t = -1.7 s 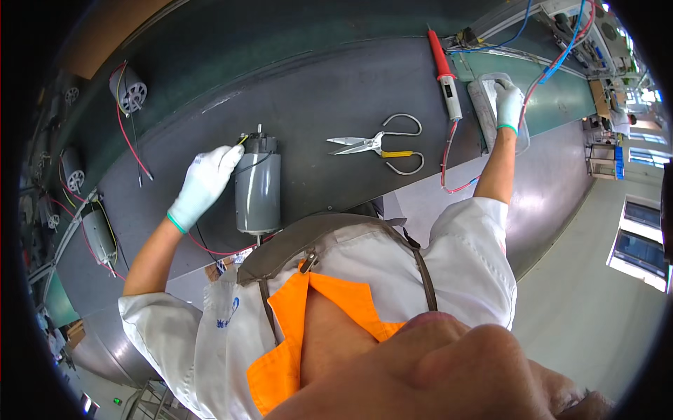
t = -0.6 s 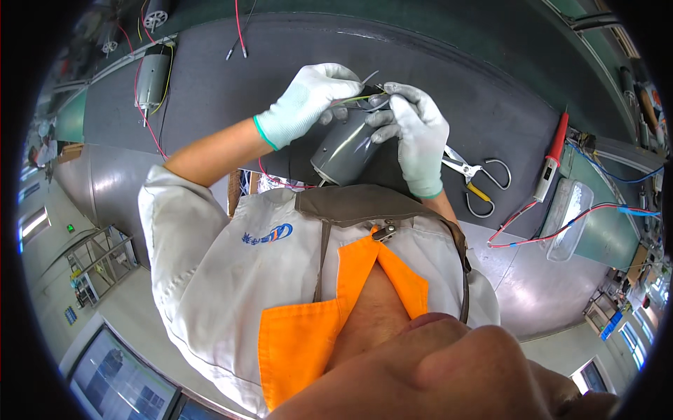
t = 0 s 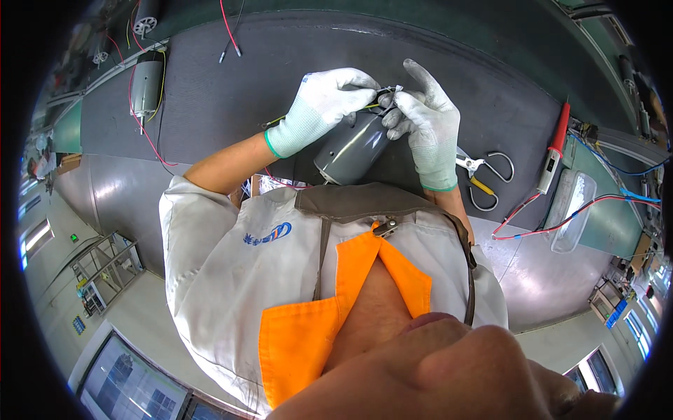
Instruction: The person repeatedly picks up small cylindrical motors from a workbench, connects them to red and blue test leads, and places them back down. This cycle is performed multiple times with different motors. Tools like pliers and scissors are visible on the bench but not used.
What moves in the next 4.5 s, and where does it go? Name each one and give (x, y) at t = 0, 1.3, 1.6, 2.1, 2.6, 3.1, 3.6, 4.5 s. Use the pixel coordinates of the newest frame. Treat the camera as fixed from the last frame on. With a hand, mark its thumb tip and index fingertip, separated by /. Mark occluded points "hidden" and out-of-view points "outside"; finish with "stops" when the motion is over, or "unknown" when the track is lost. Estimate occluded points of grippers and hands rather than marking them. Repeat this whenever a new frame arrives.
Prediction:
grey cylindrical motor with wires: (352, 145) (372, 153) (363, 151) (368, 149) (368, 149) (368, 149) (375, 143) outside
scissors with yellow grip: (472, 165) (472, 165) (472, 165) (472, 165) (485, 176) (446, 141) (498, 147) (498, 147)
blue test lead with black clip: (575, 134) (575, 134) (575, 134) (575, 134) (575, 134) (575, 134) (575, 134) (567, 121)
white cable tie: (391, 89) (433, 92) (422, 132) (444, 89) (434, 85) (435, 82) hidden hidden
left hand: (370, 92)/(373, 89) (407, 118)/(407, 113) (387, 124)/(388, 114) (390, 122)/(395, 107) (452, 82)/(444, 87) (454, 73)/(456, 62) (356, 157)/(363, 112) (365, 68)/(387, 71)
right hand: (401, 95)/(408, 68) (460, 79)/(444, 72) (458, 113)/(443, 111) (495, 128)/(495, 111) (467, 211)/(487, 182) (433, 168)/(456, 133) (408, 154)/(399, 160) (550, 118)/(546, 115)

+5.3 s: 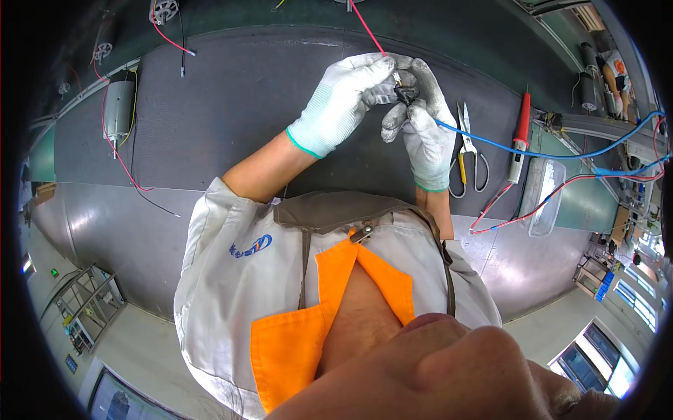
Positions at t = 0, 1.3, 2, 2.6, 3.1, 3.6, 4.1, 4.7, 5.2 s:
grey cylindrical motor with wires: (120, 107) (120, 107) (120, 107) (120, 107) (116, 104) (255, 141) (331, 125) (349, 117) (335, 131)
red and grey test probe: (520, 141) (411, 48) (516, 134) (522, 151) stops
blue test lead with black clip: (412, 102) (375, 90) (382, 89) (510, 103) stops
left hand: (385, 62)/(403, 62) (345, 53)/(369, 52) (363, 51)/(384, 58) (147, 111)/(135, 108) (132, 95)/(109, 94) (269, 159)/(240, 103) (344, 122)/(325, 79) (330, 118)/(333, 90) (313, 112)/(308, 116)
right hand: (422, 108)/(416, 66) (433, 68)/(430, 45) (484, 132)/(499, 111) (321, 142)/(312, 133) (249, 158)/(238, 150) (312, 139)/(308, 119) (356, 161)/(366, 117) (237, 161)/(231, 148) (562, 210)/(562, 202)

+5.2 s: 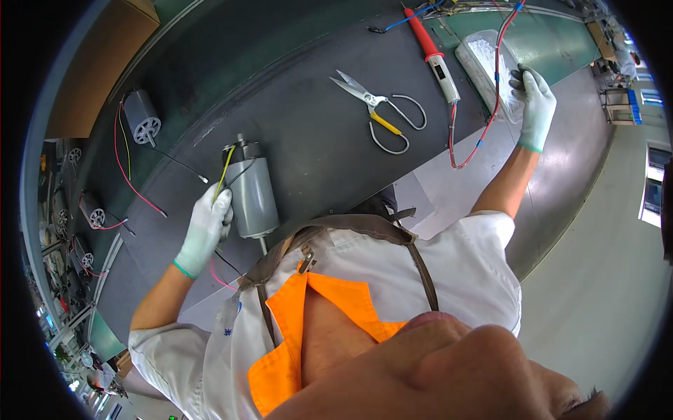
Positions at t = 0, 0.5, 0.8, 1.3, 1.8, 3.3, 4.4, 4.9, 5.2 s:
grey cylindrical motor with wires: (250, 192) (254, 189) (263, 194) (260, 197) (262, 194) (274, 194) (276, 189) stops
scissors with yellow grip: (373, 102) (373, 102) (373, 102) (373, 102) (373, 102) (373, 102) (393, 132) (320, 137) (370, 114)
white cable tie: hidden hidden (462, 67) (239, 183) (243, 136) (258, 133) (253, 113) (250, 114) (218, 277)
left hand: (229, 191)/(233, 193) (229, 166)/(226, 196) (236, 158)/(235, 189) (219, 157)/(234, 185) (237, 153)/(240, 148) (266, 157)/(262, 150) (238, 105)/(260, 103) (233, 102)/(252, 104) (227, 280)/(229, 257)
right hand: (520, 70)/(515, 63) (491, 41)/(495, 42) (491, 50)/(485, 40) (263, 183)/(249, 177) (255, 131)/(242, 116) (258, 112)/(251, 125) (406, 163)/(400, 127) (332, 163)/(329, 124) (373, 129)/(366, 102)

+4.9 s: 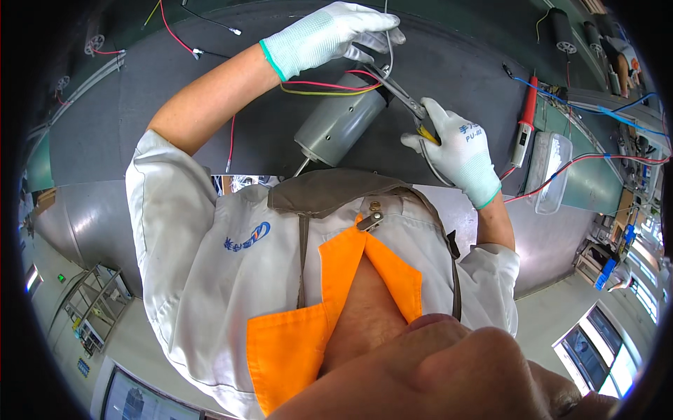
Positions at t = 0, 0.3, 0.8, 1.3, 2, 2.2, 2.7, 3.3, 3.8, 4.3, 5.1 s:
grey cylindrical motor with wires: (341, 120) (341, 120) (358, 21) outside stops
scissors with yellow grip: (417, 110) (460, 126) stops
red and grey test probe: (526, 124) (526, 124) (526, 124) (526, 124) (526, 124) (526, 124) (526, 124) (528, 127) (399, 19) (495, 84) hidden
blue test lead with black clip: (508, 71) (508, 71) (508, 71) (508, 71) (401, 61) (399, 61) (394, 51) (352, 48) (363, 60) (364, 58) (529, 76)
white cable tie: (389, 40) (223, 170) hidden hidden hidden hidden hidden hidden hidden hidden hidden
left hand: (390, 17)/(397, 33) (235, 181)/(248, 154) (345, 13)/outside (306, 45)/(323, 44) (355, 13)/(371, 18) (363, 10)/(382, 17) (366, 16)/(384, 18) (330, 10)/(354, 12) (327, 19)/(352, 19) (341, 20)/(363, 23) (387, 105)/(404, 91)
right hand: (408, 138)/(428, 105) (450, 137)/(463, 113) (382, 28)/(377, 29) (555, 109)/(558, 101) (422, 73)/(406, 28) (420, 67)/(406, 23) (413, 54)/(396, 13) (515, 128)/(534, 122) (421, 37)/(418, 19) (491, 107)/(502, 89) (502, 44)/(516, 31)

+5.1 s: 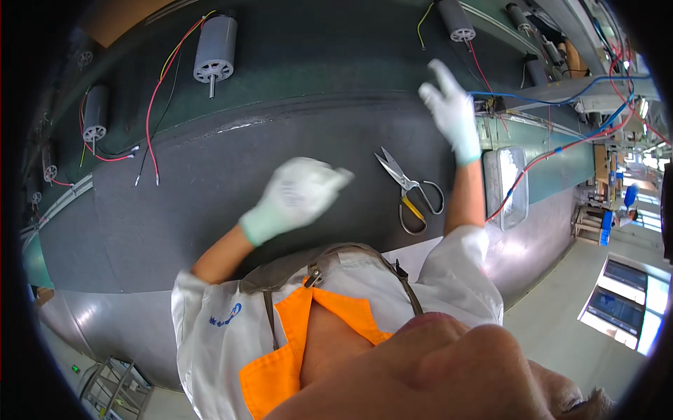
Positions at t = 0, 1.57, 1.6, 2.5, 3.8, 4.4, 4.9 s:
grey cylindrical motor with wires: (455, 19) (270, 212) (264, 222) (261, 215) (263, 242) (272, 237) (277, 236)
white cable tie: hidden hidden hidden hidden (258, 202) (293, 162) (300, 175)
left hand: (327, 193)/(339, 175) (244, 174)/(247, 157) (239, 173)/(248, 168) (243, 163)/(239, 170) (250, 172)/(248, 203) (277, 173)/(279, 168) (287, 171)/(291, 164)
right hand: (424, 86)/(436, 64) (306, 143)/(294, 130) (291, 166)/(283, 153) (504, 167)/(505, 164) (278, 219)/(269, 212) (304, 162)/(300, 133) (301, 166)/(289, 146)

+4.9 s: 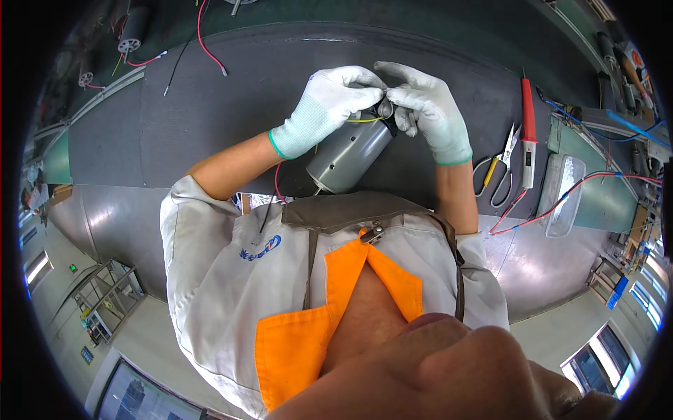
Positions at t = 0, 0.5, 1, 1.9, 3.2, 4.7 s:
scissors with yellow grip: (506, 157) (506, 157) (506, 157) (507, 157) (431, 134) (478, 146)
blue test lead with black clip: (542, 94) (542, 94) (542, 94) (542, 94) (542, 94) (553, 102)
white cable tie: (386, 101) (399, 101) (408, 86) (426, 76) (386, 72) hidden
left hand: (377, 91)/(380, 88) (378, 102)/(385, 81) (382, 113)/(386, 107) (389, 112)/(397, 92) (374, 36)/(392, 56) (370, 81)/(395, 88)
right hand: (393, 90)/(382, 71) (416, 97)/(411, 90) (436, 66)/(428, 66) (484, 158)/(503, 150) (422, 160)/(444, 128) (561, 108)/(560, 102)

